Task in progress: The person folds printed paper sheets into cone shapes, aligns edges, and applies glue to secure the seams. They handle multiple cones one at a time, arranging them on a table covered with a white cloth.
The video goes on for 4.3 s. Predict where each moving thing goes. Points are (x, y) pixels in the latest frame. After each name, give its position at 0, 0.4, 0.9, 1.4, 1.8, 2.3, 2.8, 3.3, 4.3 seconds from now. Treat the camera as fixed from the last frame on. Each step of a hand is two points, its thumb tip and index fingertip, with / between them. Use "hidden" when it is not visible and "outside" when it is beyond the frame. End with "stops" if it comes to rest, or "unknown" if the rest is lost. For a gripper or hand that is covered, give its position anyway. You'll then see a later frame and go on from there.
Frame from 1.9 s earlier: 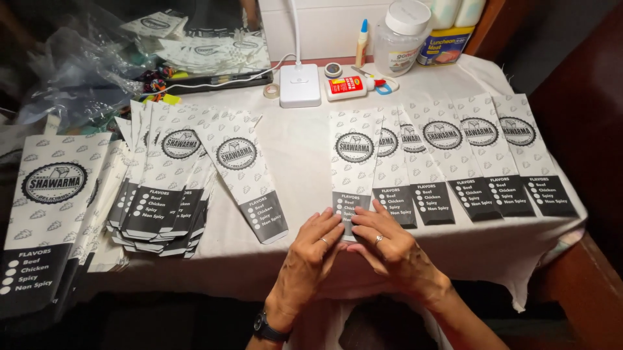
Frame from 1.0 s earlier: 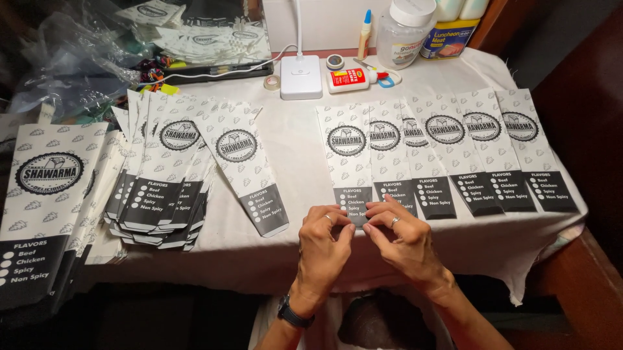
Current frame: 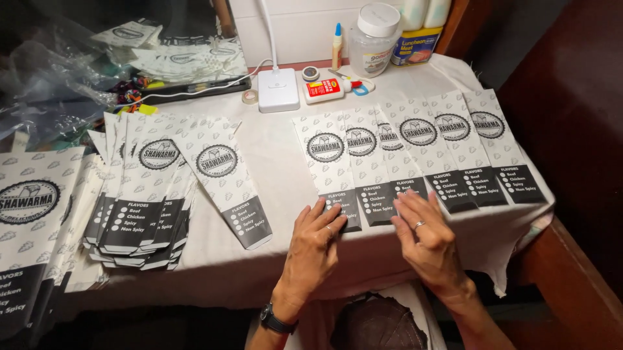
printed shawarma paper cone: (227, 185) (227, 185) (227, 185) (267, 178) (297, 177) (295, 176) stops
printed shawarma paper cone: (149, 180) (149, 180) (149, 180) (149, 180) (149, 180) (149, 180) (149, 180) (148, 181) (265, 182)
left hand: (331, 237)/(346, 214) (332, 236)/(347, 214) (337, 233)/(350, 213) (318, 239)/(294, 212) (331, 246)/(315, 210) (308, 244)/(304, 233) (303, 233)/(303, 229) (180, 208)/(147, 194) (259, 233)/(274, 205)
right hand: (394, 220)/(394, 202) (398, 223)/(397, 204) (380, 224)/(374, 211) (347, 236)/(340, 217) (346, 236)/(338, 214) (318, 242)/(317, 235) (323, 232)/(322, 232) (322, 235)/(314, 228) (336, 233)/(306, 225)

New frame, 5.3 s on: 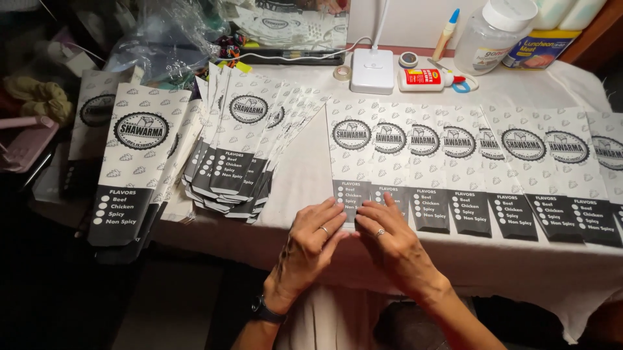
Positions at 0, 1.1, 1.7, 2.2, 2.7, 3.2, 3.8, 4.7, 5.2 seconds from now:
printed shawarma paper cone: (238, 133) (238, 133) (260, 141) (313, 153) (318, 159) (318, 160) (319, 160) (314, 167) (314, 167)
left hand: (348, 233)/(346, 215) (328, 211)/(334, 209) (253, 169)/(259, 168) (320, 214)/(329, 190) (313, 229)/(311, 213) (305, 217)/(305, 217) (308, 224)/(308, 222) (295, 215)/(303, 210) (292, 230)/(303, 228)
right hand: (360, 233)/(358, 221) (363, 226)/(357, 221) (364, 228)/(358, 221) (378, 229)/(353, 215) (336, 231)/(327, 218) (325, 219)/(326, 227) (321, 224)/(324, 229) (340, 197)/(335, 186) (434, 84)/(420, 76)

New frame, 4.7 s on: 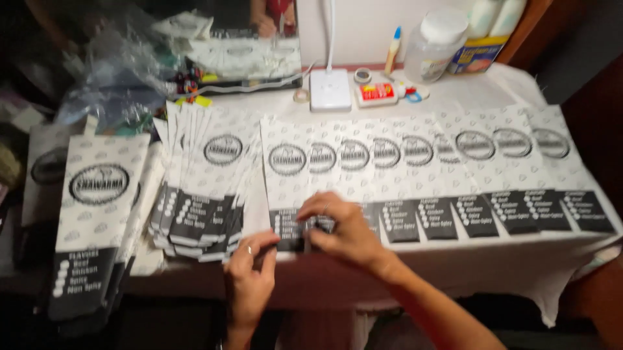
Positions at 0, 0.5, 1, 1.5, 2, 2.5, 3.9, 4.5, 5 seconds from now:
white glue bottle with red nozzle: (380, 93) (388, 92) (538, 115) outside outside outside outside outside outside
left hand: (271, 247)/(278, 241) (272, 259)/(282, 255) (391, 230)/(394, 212) (585, 220)/(580, 221) (584, 239)/(582, 220) (585, 243)/(582, 219) (560, 220)/(575, 219) (547, 213)/(552, 214) (550, 237)/(549, 222)
right hand: (313, 222)/(306, 212) (390, 97)/(376, 90) (521, 138)/(541, 118) outside outside outside outside outside (592, 234)/(602, 237)

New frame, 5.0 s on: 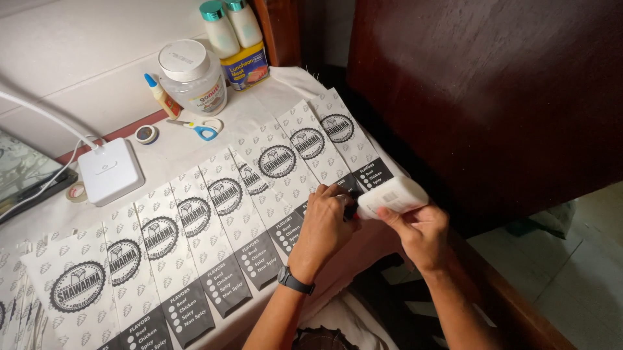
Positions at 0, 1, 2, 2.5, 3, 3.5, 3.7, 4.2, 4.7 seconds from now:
white glue bottle with red nozzle: (391, 198) (413, 191) (376, 209) (363, 217) (390, 209) (330, 239) (351, 227) (334, 237) (353, 235)
left hand: (357, 222)/(352, 208) (341, 209)/(351, 208) (334, 240)/(328, 226) (321, 229)/(328, 226) (299, 246)/(301, 242) (301, 268)/(299, 253) (306, 266)/(299, 253) (292, 250)/(300, 251) (261, 271)/(265, 272)
right hand: (376, 210)/(386, 206) (397, 203)/(407, 193) (360, 227)/(372, 216) (349, 236)/(362, 221) (378, 226)/(389, 210) (322, 256)/(335, 234) (340, 252)/(351, 231) (325, 258)/(336, 233) (343, 247)/(350, 233)

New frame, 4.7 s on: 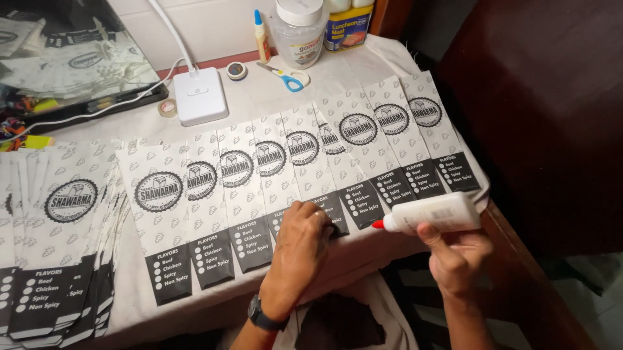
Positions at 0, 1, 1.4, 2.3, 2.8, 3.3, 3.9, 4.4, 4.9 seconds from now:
white glue bottle with red nozzle: (432, 215) (386, 223) (383, 222) (321, 238) (351, 228) (359, 227) (288, 244) (314, 232) (285, 244)
left hand: (329, 225)/(331, 227) (325, 231)/(329, 230) (313, 233)/(327, 227) (283, 259)/(287, 246) (288, 247)/(289, 245) (273, 247)/(283, 240) (247, 276)/(248, 255) (251, 265)/(248, 256) (228, 266)/(246, 255)
right hand: (420, 224)/(427, 213) (374, 235)/(386, 224) (373, 232)/(385, 226) (312, 254)/(333, 251) (340, 243)/(353, 234) (349, 239)/(358, 229) (279, 264)/(291, 257) (306, 248)/(316, 244) (277, 262)/(288, 258)

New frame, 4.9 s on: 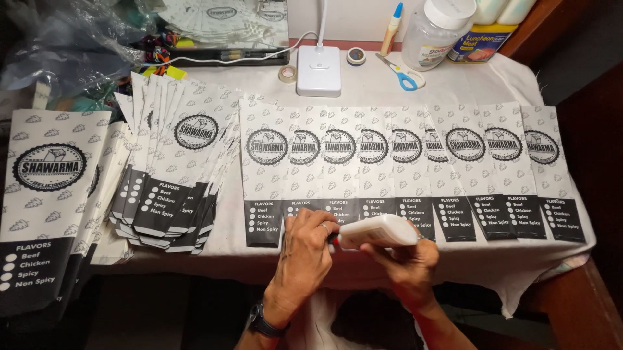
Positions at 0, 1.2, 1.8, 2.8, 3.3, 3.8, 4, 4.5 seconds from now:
white glue bottle with red nozzle: (377, 232) (366, 227) (343, 229) (314, 223) (321, 220) (281, 224) (296, 226) (320, 225)
left hand: (319, 235)/(337, 230) (300, 242)/(297, 231) (273, 237)/(295, 229) (249, 238)/(254, 231) (250, 235)/(253, 233) (245, 253)/(254, 232) (249, 247)/(254, 232) (250, 239)/(254, 232)
right hand: (365, 246)/(376, 246) (352, 242)/(366, 241) (330, 243)/(346, 248) (300, 238)/(320, 244) (308, 236)/(320, 228) (271, 242)/(289, 244) (284, 243)/(304, 250) (308, 236)/(320, 234)

